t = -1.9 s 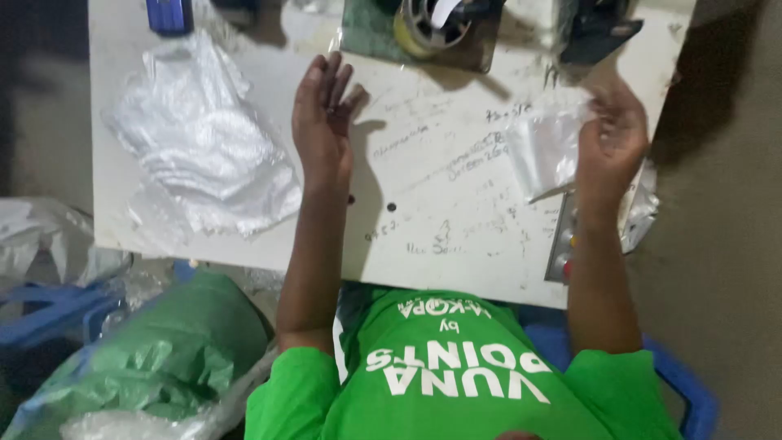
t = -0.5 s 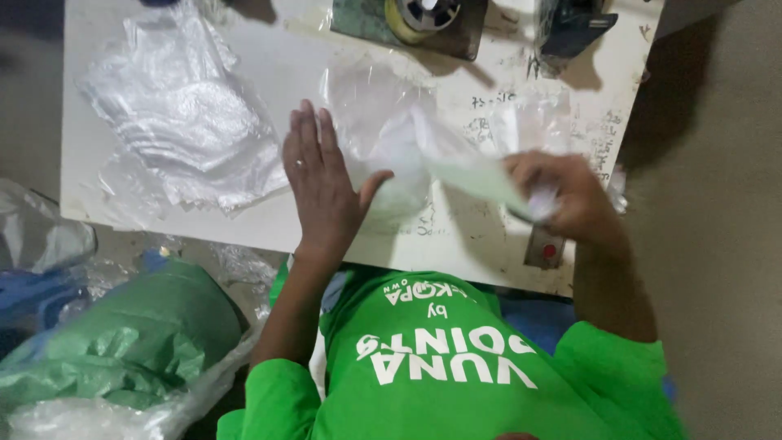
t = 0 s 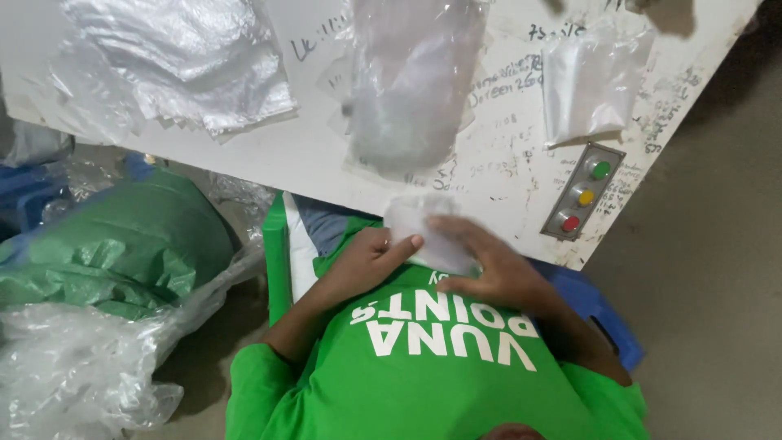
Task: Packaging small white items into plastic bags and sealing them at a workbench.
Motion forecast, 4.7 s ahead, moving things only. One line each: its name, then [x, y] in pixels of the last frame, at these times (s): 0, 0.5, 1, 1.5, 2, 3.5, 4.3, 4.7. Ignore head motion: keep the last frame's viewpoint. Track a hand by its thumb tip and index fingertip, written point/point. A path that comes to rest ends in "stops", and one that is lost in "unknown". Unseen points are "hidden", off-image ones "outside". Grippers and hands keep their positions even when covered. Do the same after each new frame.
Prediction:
bundle of thin white plastic bags: [430, 235] [440, 217] [487, 186] [438, 194] [419, 198] [475, 212] [493, 203] [497, 155]
clear packaging bag: hidden hidden hidden [395, 190] [404, 177] [480, 201] [494, 201] [497, 155]
left hand: [415, 242]/[405, 265] [437, 218]/[429, 185] [219, 82]/[226, 101] [392, 158]/[401, 172] [417, 172]/[410, 177] [488, 186]/[487, 175] [498, 193]/[491, 187] [525, 184]/[521, 187]
right hand: [431, 297]/[430, 226] [431, 239]/[459, 176] [477, 193]/[483, 173] [430, 196]/[444, 172] [416, 210]/[422, 181] [488, 206]/[500, 172] [557, 151]/[561, 140] [682, 35]/[684, 45]

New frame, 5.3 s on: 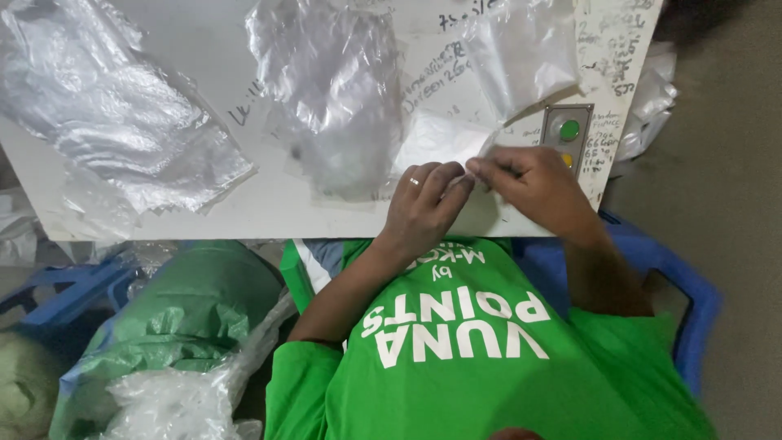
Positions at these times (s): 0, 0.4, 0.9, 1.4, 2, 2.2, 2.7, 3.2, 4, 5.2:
bundle of thin white plastic bags: [442, 147] [490, 180] [565, 42] stops
bundle of thin white plastic bags: [330, 98] [330, 98] [339, 93] [411, 235] [386, 210] [421, 186] [416, 186] [383, 206] [374, 182] [412, 209]
clear packaging bag: [442, 147] [490, 180] [564, 43] stops
clear packaging bag: hidden hidden hidden hidden hidden hidden [244, 144] [344, 175] [372, 183] [410, 200]
left hand: [470, 179]/[467, 179] [428, 166]/[426, 161] [339, 105]/[302, 118] [391, 270]/[397, 276] [380, 228]/[376, 212] [287, 183]/[282, 190] [265, 176]/[266, 177] [337, 184]/[345, 185] [428, 206]/[418, 197] [401, 194]/[394, 180]
right hand: [471, 165]/[481, 186] [491, 174]/[507, 168] [369, 182]/[400, 106] [440, 249]/[429, 226] [377, 261]/[393, 176] [400, 215]/[403, 194] [400, 208]/[411, 186] [376, 228]/[377, 212] [422, 196]/[422, 218] [413, 194]/[416, 178]

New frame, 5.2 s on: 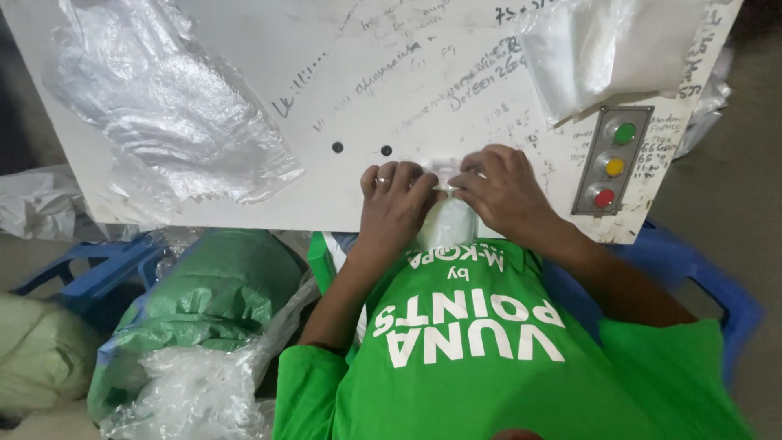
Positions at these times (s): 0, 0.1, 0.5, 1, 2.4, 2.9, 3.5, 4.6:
folded white plastic packet: [552, 64] [552, 64] [552, 64] [552, 64] [552, 64] [552, 64] [533, 120] hidden
bundle of thin white plastic bags: [626, 46] [626, 46] [626, 46] [626, 46] [626, 46] [626, 46] [539, 118] hidden
bundle of thin white plastic bags: [448, 210] [448, 210] [451, 211] [456, 213] [536, 194] [661, 71] [546, 135] hidden
clear packaging bag: [448, 202] [448, 202] [451, 205] [456, 209] [536, 194] [661, 71] [546, 135] hidden
left hand: [440, 195]/[434, 181] [439, 191]/[430, 184] [440, 190]/[428, 183] [444, 195]/[429, 187] [496, 188]/[487, 178] [495, 159]/[491, 138] [525, 164]/[505, 108] [376, 113]/[367, 96]
right hand: [452, 196]/[455, 179] [456, 195]/[452, 180] [456, 190]/[459, 170] [462, 184]/[460, 161] [532, 204]/[542, 186] [658, 76]/[690, 57] [537, 145]/[563, 96] [615, 108]/[641, 94]

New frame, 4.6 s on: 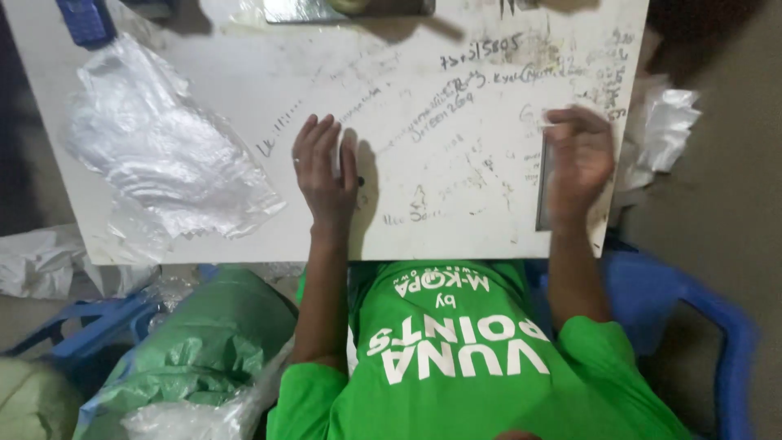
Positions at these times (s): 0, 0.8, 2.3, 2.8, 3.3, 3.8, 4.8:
flat transparent plastic bag: hidden hidden [407, 143] [393, 122] stops
left hand: [348, 140]/[338, 125] [345, 142]/[343, 139] [376, 123]/[356, 106] [359, 103]/[331, 81] [369, 124]/[346, 110] [356, 117]/[347, 117] outside

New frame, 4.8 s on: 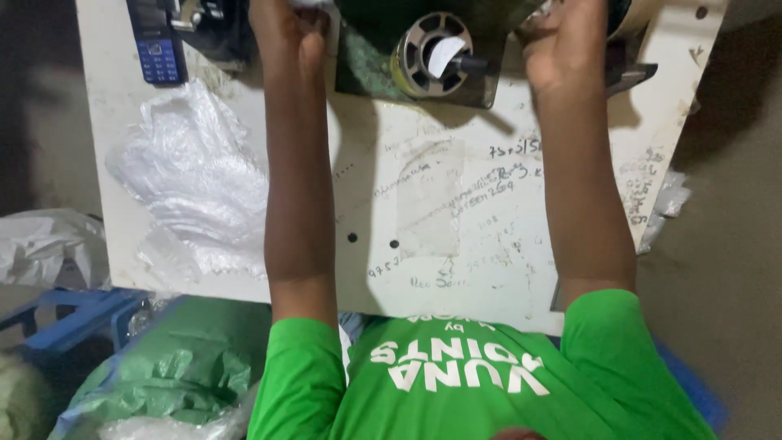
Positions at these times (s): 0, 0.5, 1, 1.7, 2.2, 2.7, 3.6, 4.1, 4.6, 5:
bundle of thin white plastic bags: hidden [633, 53] [533, 270] [448, 311] [457, 306] [473, 301] [441, 318] [461, 295] [521, 274] [529, 273]
clear packaging bag: hidden hidden hidden hidden hidden [324, 247] [431, 299] [471, 298] [531, 266] [532, 268]
right hand: outside [701, 1]/[728, 3] [566, 299]/[606, 278] [462, 332]/[458, 312] [442, 316]/[447, 300] [461, 308]/[465, 293] [445, 318]/[439, 306] [507, 304]/[500, 313] [551, 264]/[572, 240] [510, 306]/[539, 275]

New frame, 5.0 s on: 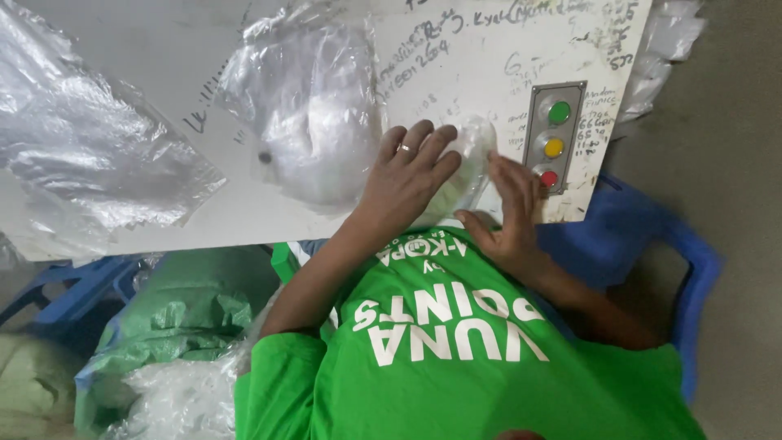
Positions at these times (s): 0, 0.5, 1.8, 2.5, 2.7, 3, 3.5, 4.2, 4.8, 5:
bundle of thin white plastic bags: [462, 171] [433, 174] [413, 141] [411, 132] [416, 138] [506, 148] [472, 102] stops
bundle of thin white plastic bags: [308, 108] [308, 108] [308, 108] [308, 108] [308, 108] [308, 108] [329, 126] [386, 256] [394, 257] [388, 251]
clear packaging bag: [464, 165] [435, 165] [413, 141] [411, 132] [416, 138] [506, 148] [472, 102] stops
left hand: [454, 162]/[448, 163] [428, 165]/[425, 163] [428, 185]/[421, 187] [443, 168]/[443, 172] [446, 165]/[437, 166] [359, 166]/[353, 163] [315, 138]/[266, 129] [367, 316]/[371, 301] [368, 302]/[372, 278] [365, 276]/[372, 282]
right hand: [451, 214]/[478, 172] [430, 226]/[440, 186] outside [491, 111]/[506, 140] [460, 155]/[479, 149] [503, 160]/[514, 140] [343, 173]/[363, 134] [417, 177]/[414, 139] [417, 277]/[397, 252] [413, 285]/[405, 225]

